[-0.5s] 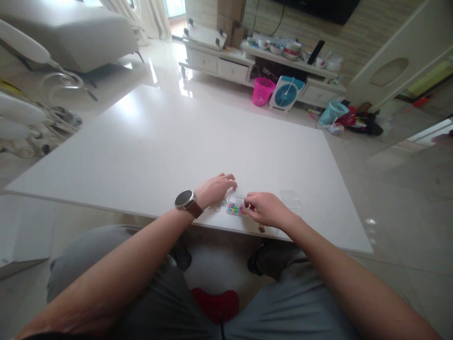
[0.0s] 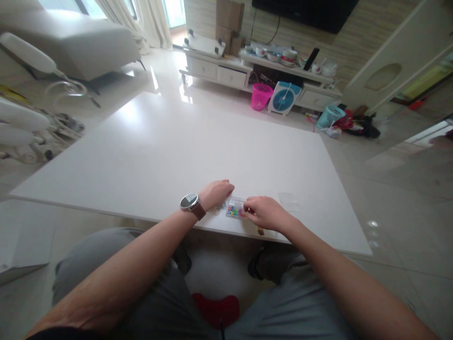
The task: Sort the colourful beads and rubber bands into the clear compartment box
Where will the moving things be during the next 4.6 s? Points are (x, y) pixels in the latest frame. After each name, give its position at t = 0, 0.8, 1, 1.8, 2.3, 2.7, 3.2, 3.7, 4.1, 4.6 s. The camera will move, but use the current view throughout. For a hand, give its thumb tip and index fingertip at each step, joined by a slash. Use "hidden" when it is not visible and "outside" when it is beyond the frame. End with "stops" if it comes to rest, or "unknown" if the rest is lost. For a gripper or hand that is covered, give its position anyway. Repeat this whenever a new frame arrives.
pink bead: hidden (244, 194) (245, 194) (242, 209) hidden hidden hidden hidden hidden hidden
left hand: (228, 193)/(228, 197) (245, 192)/(244, 194) (246, 195)/(245, 195) (224, 190)/(231, 191) (224, 192)/(227, 195) (226, 194)/(225, 196) (228, 193)/(231, 196) stops
right hand: (245, 213)/(249, 215) (246, 196)/(245, 196) (246, 196)/(245, 197) (244, 212)/(245, 213) (245, 211)/(246, 211) (249, 211)/(247, 212) (249, 214)/(246, 214) (250, 215)/(246, 215) (250, 217)/(248, 217) (251, 218)/(250, 219)

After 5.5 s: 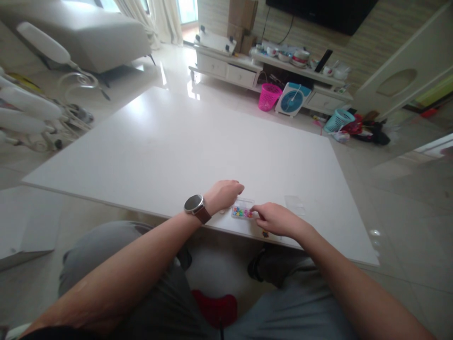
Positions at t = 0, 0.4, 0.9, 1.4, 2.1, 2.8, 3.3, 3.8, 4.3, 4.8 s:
left hand: (235, 194)/(238, 196) (235, 195)/(238, 197) (235, 195)/(239, 197) (235, 195)/(239, 196) (235, 195)/(239, 196) (235, 195)/(239, 197) (235, 195)/(239, 197) (239, 197)/(242, 199) (244, 202)/(243, 206) (245, 202)/(243, 206)

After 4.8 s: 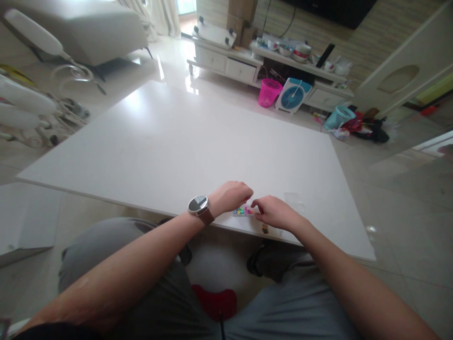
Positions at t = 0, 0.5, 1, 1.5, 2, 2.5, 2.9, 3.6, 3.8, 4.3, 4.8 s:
left hand: (245, 198)/(243, 202) (248, 204)/(252, 208) (227, 182)/(232, 183) (231, 191)/(235, 191) (237, 192)/(240, 194) (236, 192)/(242, 192) (218, 190)/(226, 189) (224, 191)/(226, 191) (223, 187)/(225, 188) (248, 195)/(248, 197) (248, 190)/(249, 191)
right hand: (257, 214)/(250, 209) (261, 210)/(255, 207) (258, 213)/(252, 206) (257, 215)/(248, 200) (260, 212)/(251, 200) (261, 210)/(254, 202) (259, 210)/(255, 206) (258, 210)/(255, 208) (259, 209)/(256, 207) (250, 197)/(249, 195) (249, 193)/(250, 191)

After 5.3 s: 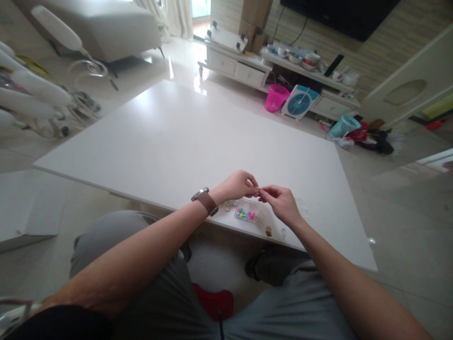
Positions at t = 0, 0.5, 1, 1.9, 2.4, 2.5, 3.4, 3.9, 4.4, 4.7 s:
tan rubber band: (258, 192) (256, 195) (254, 205) (253, 209) hidden hidden hidden hidden hidden hidden
tan rubber band: hidden hidden hidden hidden hidden hidden hidden (239, 193) (252, 195) (253, 196)
left hand: (261, 192)/(258, 191) (256, 195)/(255, 196) (243, 193)/(247, 197) (242, 197)/(243, 200) (230, 188)/(234, 187) (230, 190)/(233, 189) (222, 196)/(225, 197) (236, 190)/(238, 193) (252, 198)/(254, 195) (252, 198)/(257, 194)
right hand: (259, 191)/(256, 192) (256, 194)/(255, 195) (256, 204)/(256, 208) (258, 210)/(254, 212) (257, 212)/(254, 212) (258, 212)/(255, 212) (258, 210)/(254, 211) (257, 204)/(255, 206) (254, 197)/(255, 201) (255, 196)/(256, 200)

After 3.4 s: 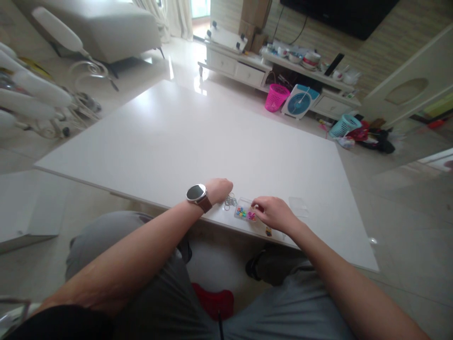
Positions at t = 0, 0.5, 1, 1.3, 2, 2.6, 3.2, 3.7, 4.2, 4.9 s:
tan rubber band: hidden (238, 193) (251, 195) (252, 196) (254, 205) (252, 208) hidden hidden hidden hidden
tan rubber band: hidden hidden hidden hidden hidden hidden hidden hidden (251, 194) (253, 204)
left hand: (222, 196)/(224, 197) (235, 190)/(237, 193) (251, 198)/(253, 195) (251, 198)/(256, 194) (243, 193)/(248, 189) (241, 189)/(245, 188) (230, 195)/(233, 197) (235, 194)/(236, 197) (251, 199)/(250, 196) (236, 191)/(246, 193)
right hand: (257, 210)/(253, 211) (256, 204)/(254, 206) (254, 197)/(255, 201) (254, 196)/(255, 199) (255, 205)/(256, 207) (256, 210)/(253, 211) (257, 210)/(254, 211) (256, 208)/(254, 210) (254, 202)/(251, 200) (256, 204)/(255, 206)

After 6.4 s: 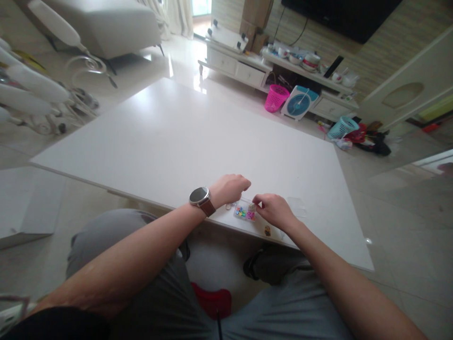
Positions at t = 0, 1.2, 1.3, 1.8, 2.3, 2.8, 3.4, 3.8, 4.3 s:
tan rubber band: hidden hidden hidden (238, 193) (249, 198) (250, 198) stops

